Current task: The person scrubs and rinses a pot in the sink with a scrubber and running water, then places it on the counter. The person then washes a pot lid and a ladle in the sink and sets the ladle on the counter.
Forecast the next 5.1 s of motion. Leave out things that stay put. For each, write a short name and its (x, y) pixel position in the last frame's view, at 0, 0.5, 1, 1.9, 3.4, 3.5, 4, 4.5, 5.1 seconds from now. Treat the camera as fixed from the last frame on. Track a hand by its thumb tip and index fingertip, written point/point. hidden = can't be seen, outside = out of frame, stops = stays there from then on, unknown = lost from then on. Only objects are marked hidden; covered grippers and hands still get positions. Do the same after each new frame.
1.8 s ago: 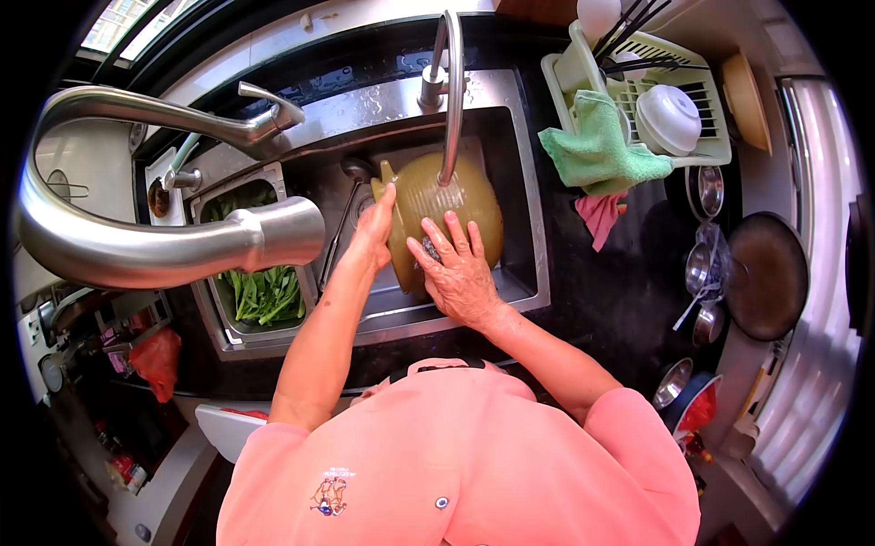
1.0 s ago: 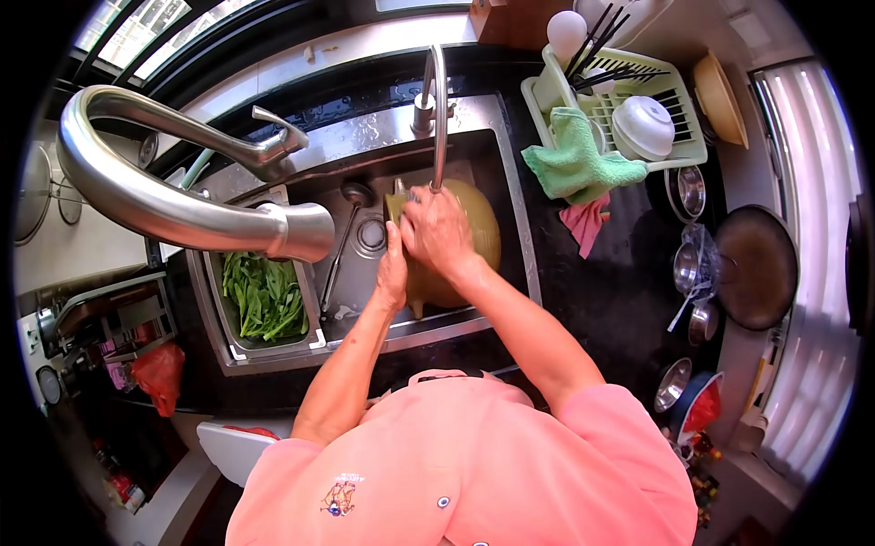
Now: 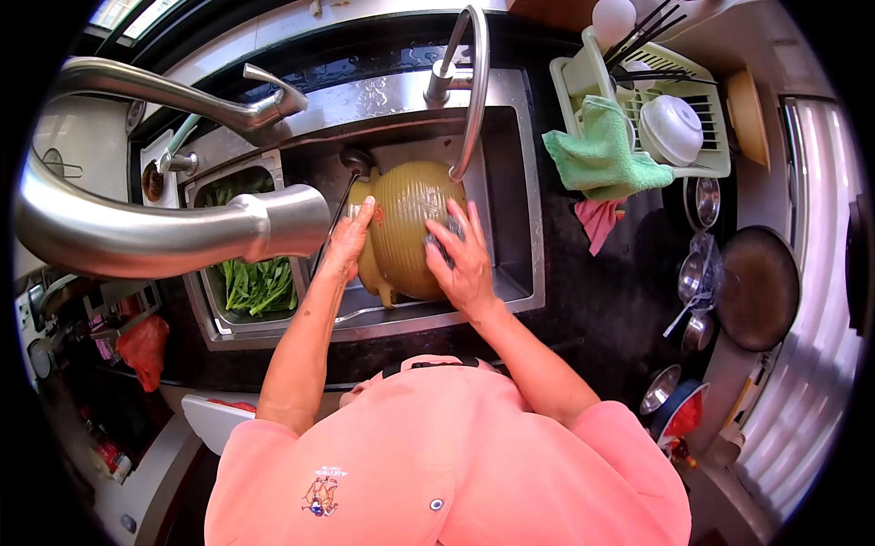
steel wool scrubber: (443, 238) (410, 237) (415, 254) (441, 165) (452, 196) (454, 203) (471, 225) (416, 159) (416, 159)
left hand: (370, 198)/(383, 217) (366, 198)/(374, 206) (360, 199)/(377, 212) (362, 201)/(368, 208) (353, 198)/(365, 214) (350, 203)/(367, 214) (369, 214)/(387, 218) (356, 223)/(368, 229) (353, 220)/(361, 229)
right hand: (435, 245)/(435, 221) (404, 261)/(388, 241) (413, 266)/(405, 237) (443, 161)/(435, 157) (430, 176)/(431, 187) (443, 180)/(438, 187) (474, 215)/(471, 204) (412, 157)/(413, 158) (419, 151)/(414, 143)

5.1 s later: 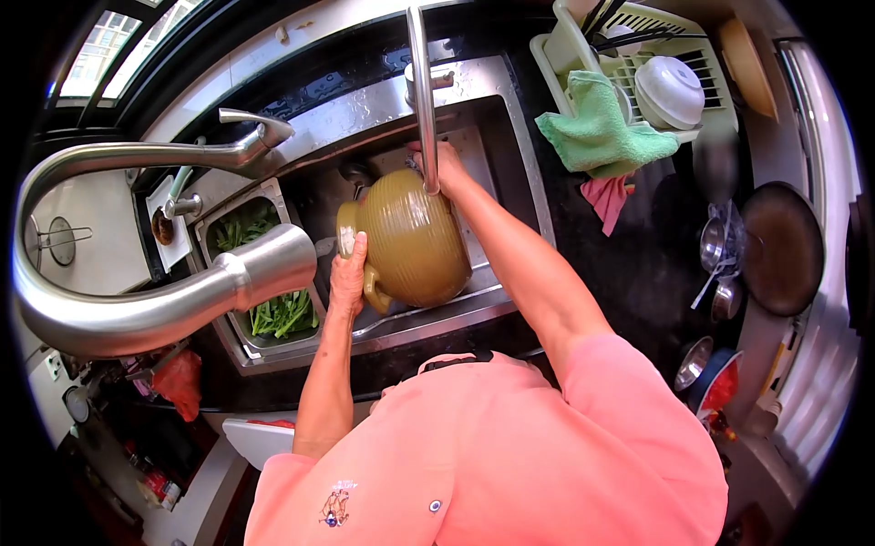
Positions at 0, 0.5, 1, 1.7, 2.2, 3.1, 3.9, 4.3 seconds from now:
olive-brown ceramic pot: (407, 240) (421, 232) (448, 228) (437, 217) (428, 206) (420, 233) (419, 221) (419, 237)
steel wool scrubber: (414, 162) (397, 248) (430, 235) (428, 241) (409, 205) (432, 211) (471, 188) (429, 245)
left hand: (358, 234)/(370, 240) (377, 217)/(391, 233) (393, 181)/(421, 210) (380, 166)/(394, 193) (401, 214)/(404, 202) (410, 183)/(424, 198) (455, 197)/(456, 214) (391, 223)/(410, 244)
right hand: (415, 154)/(409, 147) (401, 265)/(384, 239) (432, 239)/(429, 221) (423, 254)/(414, 233) (402, 208)/(406, 179) (428, 214)/(435, 185) (465, 188)/(474, 166) (424, 246)/(430, 218)

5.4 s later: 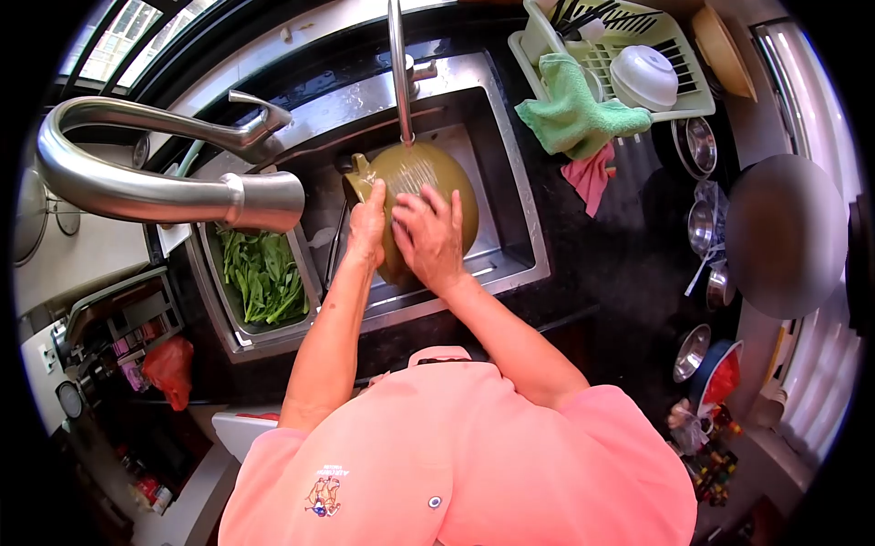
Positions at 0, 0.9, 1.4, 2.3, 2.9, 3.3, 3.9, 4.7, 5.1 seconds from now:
olive-brown ceramic pot: (418, 212) (395, 217) (405, 208) (421, 193) (418, 219) (422, 205) (406, 194) (391, 205) (399, 214)
steel wool scrubber: (407, 221) hidden hidden hidden hidden (394, 242) (418, 177) (440, 199) (414, 145)
left hand: (373, 180)/(394, 191) (352, 200)/(356, 213) (352, 172)/(367, 179) (378, 172)/(391, 177) (379, 184)/(388, 193) (360, 162)/(385, 167) (363, 186)/(378, 187) (347, 202)/(365, 203) (352, 204)/(365, 206)
right hand: (400, 227)/(399, 212) (420, 169)/(420, 174) (459, 211)/(455, 216) (391, 190)/(388, 172) (413, 139)/(416, 134) (400, 235)/(391, 216) (412, 179)/(413, 161) (436, 184)/(444, 176) (410, 137)/(412, 136)

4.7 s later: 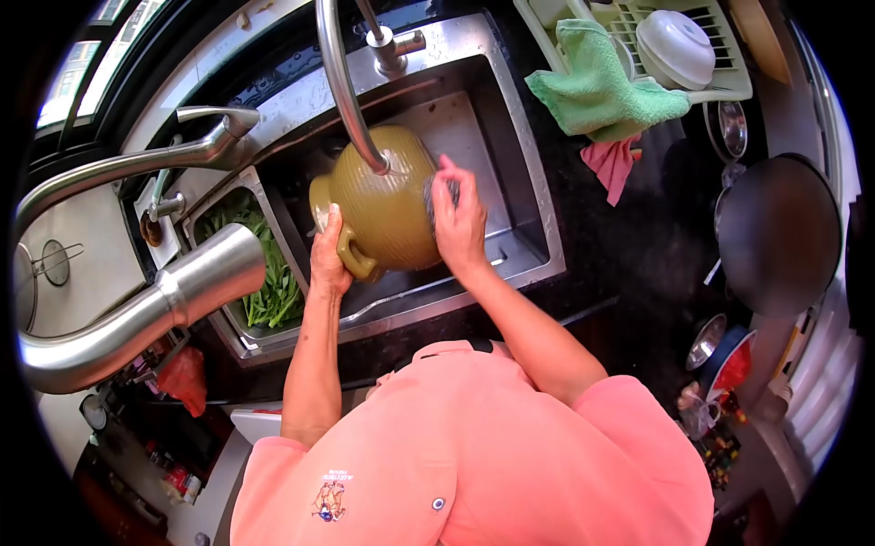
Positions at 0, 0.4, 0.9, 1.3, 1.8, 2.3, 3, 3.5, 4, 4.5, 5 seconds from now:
olive-brown ceramic pot: (384, 202) (395, 211) (391, 201) (390, 197) (404, 188) (398, 212) (393, 215) (394, 215) (393, 217) (391, 224) (394, 226)
steel wool scrubber: (439, 199) (408, 123) (449, 211) (461, 212) (470, 180) (426, 130) (438, 240) (438, 254) (427, 269) (405, 198) (396, 144)
left hand: (333, 206)/(355, 201) (339, 207)/(356, 204) (329, 189)/(353, 187) (332, 167)/(355, 177) (378, 187)/(380, 186) (359, 212)/(361, 198) (334, 199)/(349, 212) (334, 203)/(352, 213) (342, 204)/(356, 215) (343, 214)/(355, 221) (342, 211)/(354, 217)
right hand: (432, 182)/(442, 172) (402, 115)/(405, 113) (449, 196)/(450, 192) (463, 196)/(466, 185) (470, 167)/(477, 156) (412, 129)/(420, 125) (437, 230)/(442, 204) (426, 243)/(438, 234) (408, 255)/(423, 252) (386, 199)/(401, 194) (381, 138)/(398, 132)

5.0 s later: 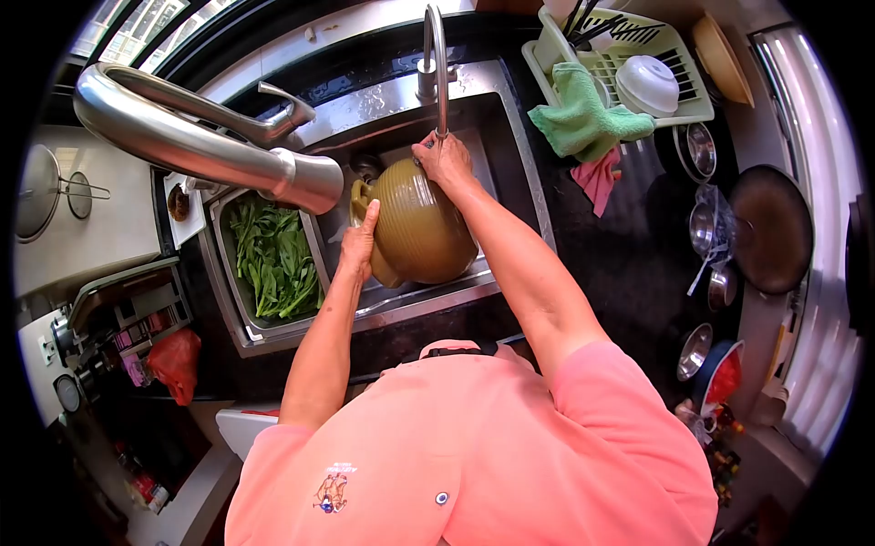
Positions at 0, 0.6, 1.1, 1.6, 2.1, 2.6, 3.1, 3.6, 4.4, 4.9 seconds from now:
steel wool scrubber: (425, 154) (445, 165) (464, 176) (450, 155) (463, 156) (454, 158) (461, 185) (468, 229) (445, 146) (439, 179)
left hand: (376, 201)/(379, 217) (364, 183)/(386, 198) (383, 181)/(387, 200) (385, 186)/(385, 210) (380, 188)/(383, 204) (378, 188)/(382, 206) (379, 188)/(382, 203) (381, 188)/(387, 202) (389, 189)/(387, 209) (387, 193)/(385, 213)
right hand: (414, 148)/(427, 145) (392, 240)/(395, 240) (449, 168)/(465, 167) (440, 143)/(451, 152) (452, 151)/(462, 154) (443, 149)/(452, 157) (465, 174)/(470, 182) (465, 208)/(475, 210) (435, 138)/(446, 143) (429, 179)/(440, 176)

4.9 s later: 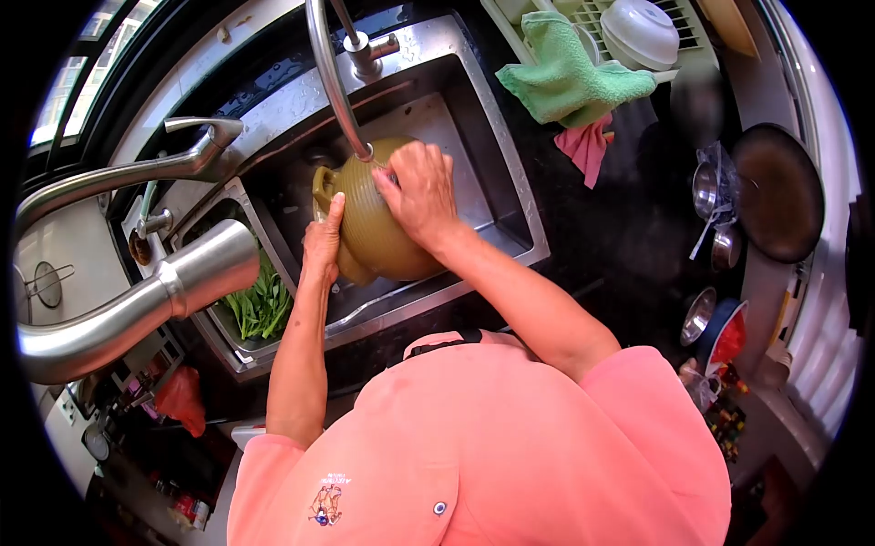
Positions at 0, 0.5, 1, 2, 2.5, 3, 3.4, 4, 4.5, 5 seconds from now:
olive-brown ceramic pot: (387, 212) (383, 212) (390, 206) (378, 190) (362, 221) (381, 218) (362, 217) (363, 222) stops
steel wool scrubber: (392, 177) (395, 238) (402, 193) (414, 128) (386, 183) (361, 152) (399, 228) (401, 194) (394, 186) (400, 176)
left hand: (340, 198)/(346, 213) (340, 197)/(350, 207) (337, 200)/(344, 205) (282, 214)/(333, 190) (307, 196)/(311, 204) (336, 173)/(343, 184) (308, 190)/(318, 198) (302, 197)/(309, 207) (302, 208)/(309, 219) (300, 207)/(311, 216)
right hand: (381, 180)/(393, 173) (376, 235)/(393, 231) (379, 139)/(394, 137) (400, 122)/(400, 123) (367, 178)/(368, 166) (348, 152)/(354, 149) (388, 236)/(385, 213) (396, 187)/(395, 170) (392, 183)/(390, 165) (393, 181)/(398, 162)

